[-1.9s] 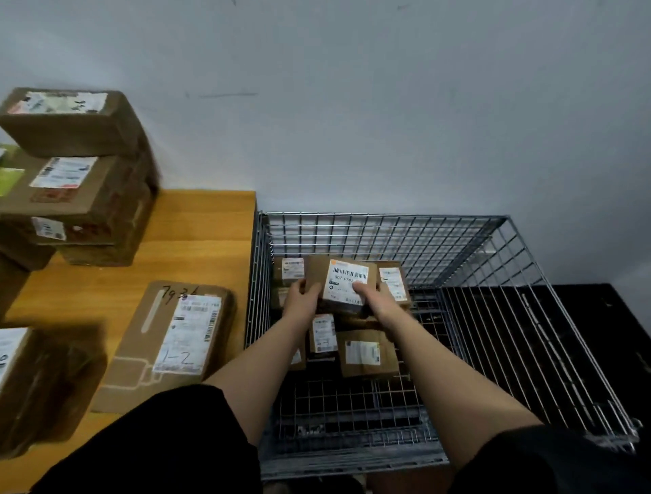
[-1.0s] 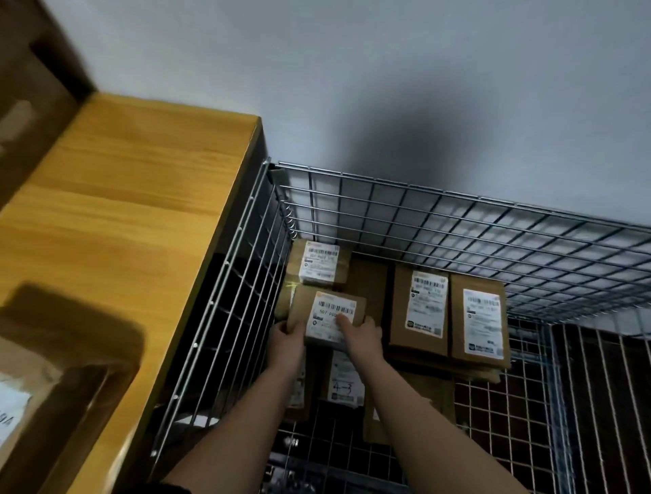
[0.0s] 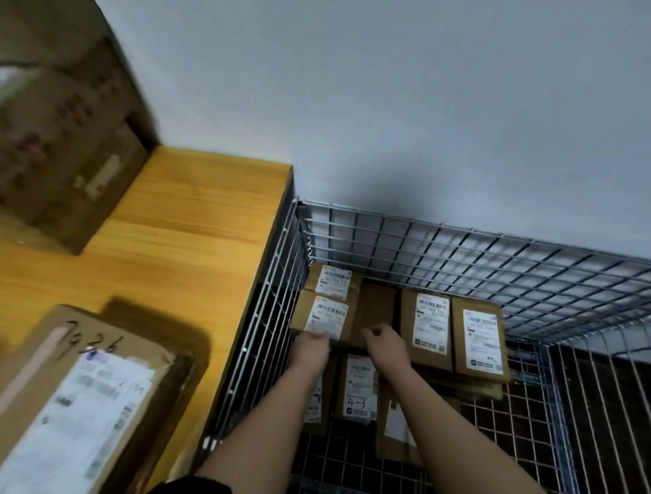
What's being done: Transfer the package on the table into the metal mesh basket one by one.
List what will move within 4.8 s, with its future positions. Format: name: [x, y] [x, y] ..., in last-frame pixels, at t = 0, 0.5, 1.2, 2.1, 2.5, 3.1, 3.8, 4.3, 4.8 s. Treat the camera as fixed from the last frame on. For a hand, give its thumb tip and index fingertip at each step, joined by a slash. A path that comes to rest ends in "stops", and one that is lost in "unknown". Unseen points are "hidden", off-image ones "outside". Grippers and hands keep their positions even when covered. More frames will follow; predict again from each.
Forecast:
small brown box marked 4-2: hidden hidden hidden outside outside hidden [429, 327] [421, 315] [380, 306]
left hand: [323, 337]/[329, 341] [192, 139]/[202, 166] unknown
right hand: [364, 326]/[368, 327] [305, 165]/[300, 183] unknown

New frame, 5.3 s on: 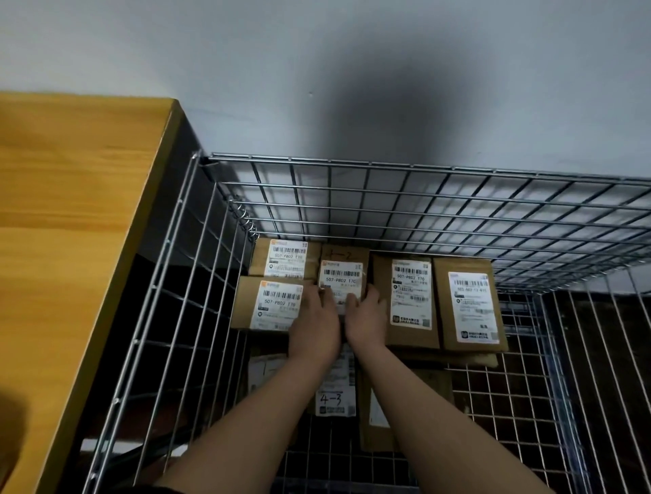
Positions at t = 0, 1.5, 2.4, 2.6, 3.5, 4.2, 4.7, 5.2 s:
brown box with label marked 4-3: hidden hidden hidden hidden hidden hidden outside [275, 412]

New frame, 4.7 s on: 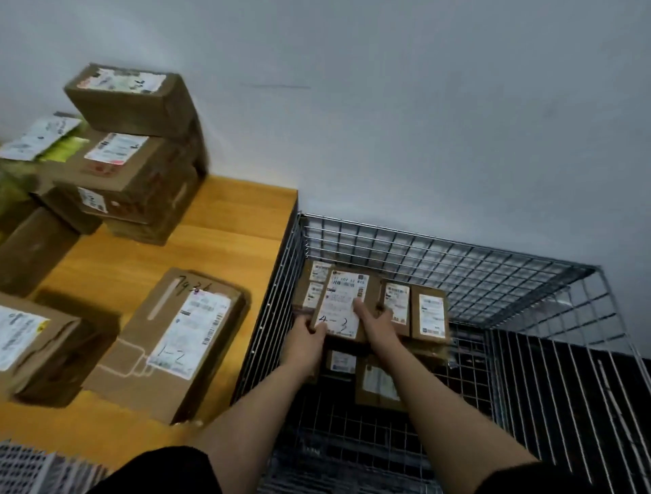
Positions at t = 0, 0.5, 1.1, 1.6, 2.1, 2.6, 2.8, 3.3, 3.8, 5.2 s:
brown box with label marked 4-3: [344, 305] [318, 342] [304, 337] stops
worn brown box with large white label: [31, 346] [31, 346] [31, 346] [31, 346] [31, 346] [31, 346] [31, 346] outside outside [392, 318]
left hand: [322, 318]/[315, 316] [304, 356]/[295, 347] [303, 367]/[305, 339] [309, 356]/[305, 341] [284, 266]/[273, 262] outside outside outside/[10, 367] outside [373, 326]/[366, 316]
right hand: [354, 297]/[378, 301] [320, 344]/[335, 344] [311, 340]/[323, 334] [331, 343]/[332, 345] [312, 253]/[317, 258] [66, 249]/[71, 253] outside/[11, 282] [14, 324]/[62, 299] [5, 284]/[62, 285] [401, 315]/[404, 318]

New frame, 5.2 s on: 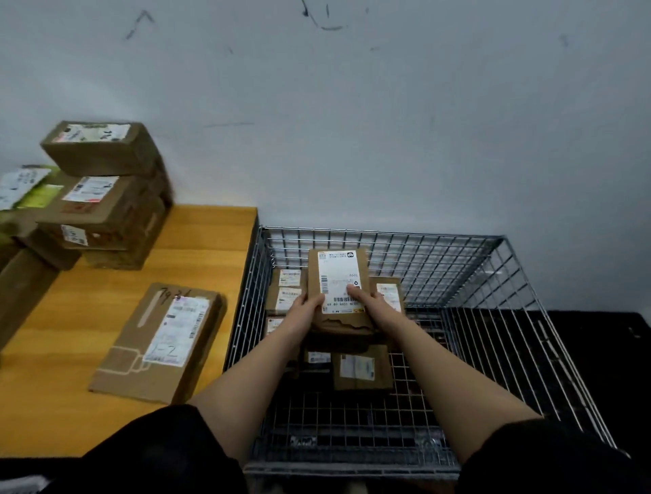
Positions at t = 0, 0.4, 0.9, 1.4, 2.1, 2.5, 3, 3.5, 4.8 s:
worn brown box with large white label: [340, 289] [345, 300] [360, 333] [359, 356] [350, 352] [347, 353] [352, 356] stops
left hand: [323, 295]/[320, 292] [328, 307]/[325, 303] [347, 335]/[339, 327] [350, 356]/[338, 353] [341, 363]/[331, 339] [341, 368]/[341, 342] [342, 358]/[337, 342] [323, 282]/[317, 272] outside
right hand: [342, 282]/[352, 291] [346, 297]/[353, 302] [369, 329]/[374, 330] [361, 356]/[368, 359] [353, 350]/[360, 355] [350, 350]/[362, 353] [359, 347]/[369, 354] [353, 282]/[356, 286] [9, 285]/[21, 286]

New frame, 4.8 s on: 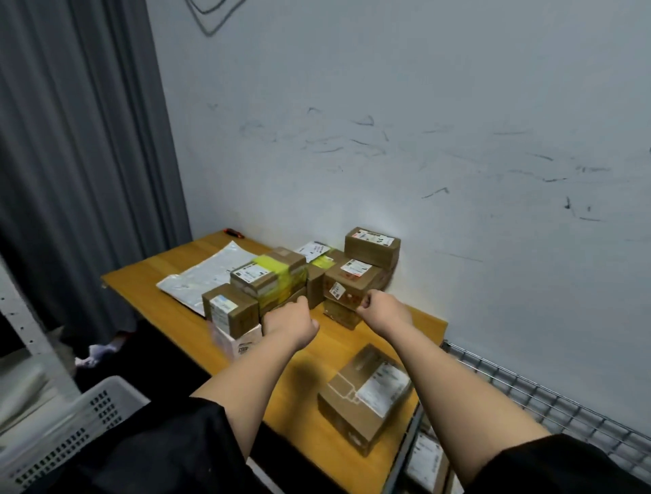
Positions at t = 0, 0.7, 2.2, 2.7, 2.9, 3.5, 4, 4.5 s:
long brown box with yellow tape band: [269, 273] [269, 273] [273, 267] [303, 223] [324, 226] [483, 350] [567, 406] [650, 454]
left hand: [313, 314]/[303, 308] [242, 288]/[237, 281] [268, 251]/[272, 260] [293, 210]/[299, 227] [313, 208]/[328, 229] [470, 322]/[479, 350] [558, 377]/[549, 399] [648, 422]/[610, 442]
right hand: [360, 305]/[363, 307] [288, 297]/[292, 300] [285, 254]/[294, 273] [321, 216]/[317, 232] [347, 217]/[336, 235] [508, 326]/[498, 364] [600, 396]/[564, 430] outside/[635, 464]

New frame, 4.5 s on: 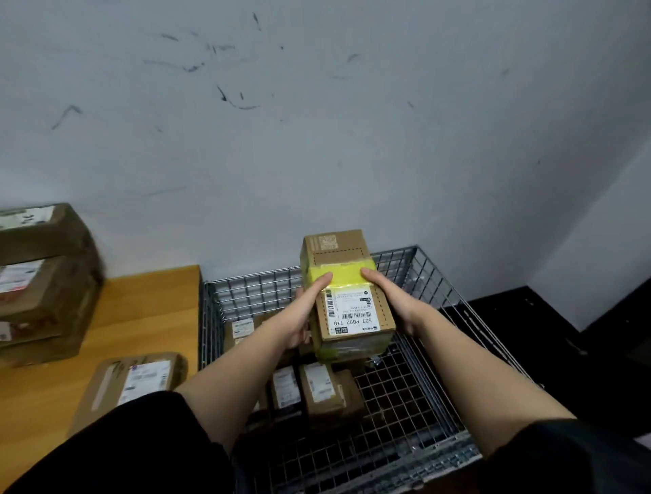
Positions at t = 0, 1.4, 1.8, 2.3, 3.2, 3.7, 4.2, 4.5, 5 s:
long brown box with yellow tape band: [346, 290] [393, 323] [389, 357] [380, 380] [374, 385] [381, 372] [381, 372] hidden hidden
left hand: [337, 271]/[330, 292] [394, 337]/[378, 348] [393, 372]/[373, 373] [380, 397]/[369, 392] [372, 409]/[358, 388] [365, 342]/[358, 337] [318, 274]/[303, 267] [218, 297]/[197, 292] outside
right hand: [358, 270]/[345, 298] [397, 318]/[397, 339] [391, 352]/[394, 366] [383, 379]/[386, 383] [376, 382]/[381, 379] [382, 337]/[383, 337] [349, 259]/[347, 256] [279, 265]/[276, 259] [70, 362]/[75, 349]

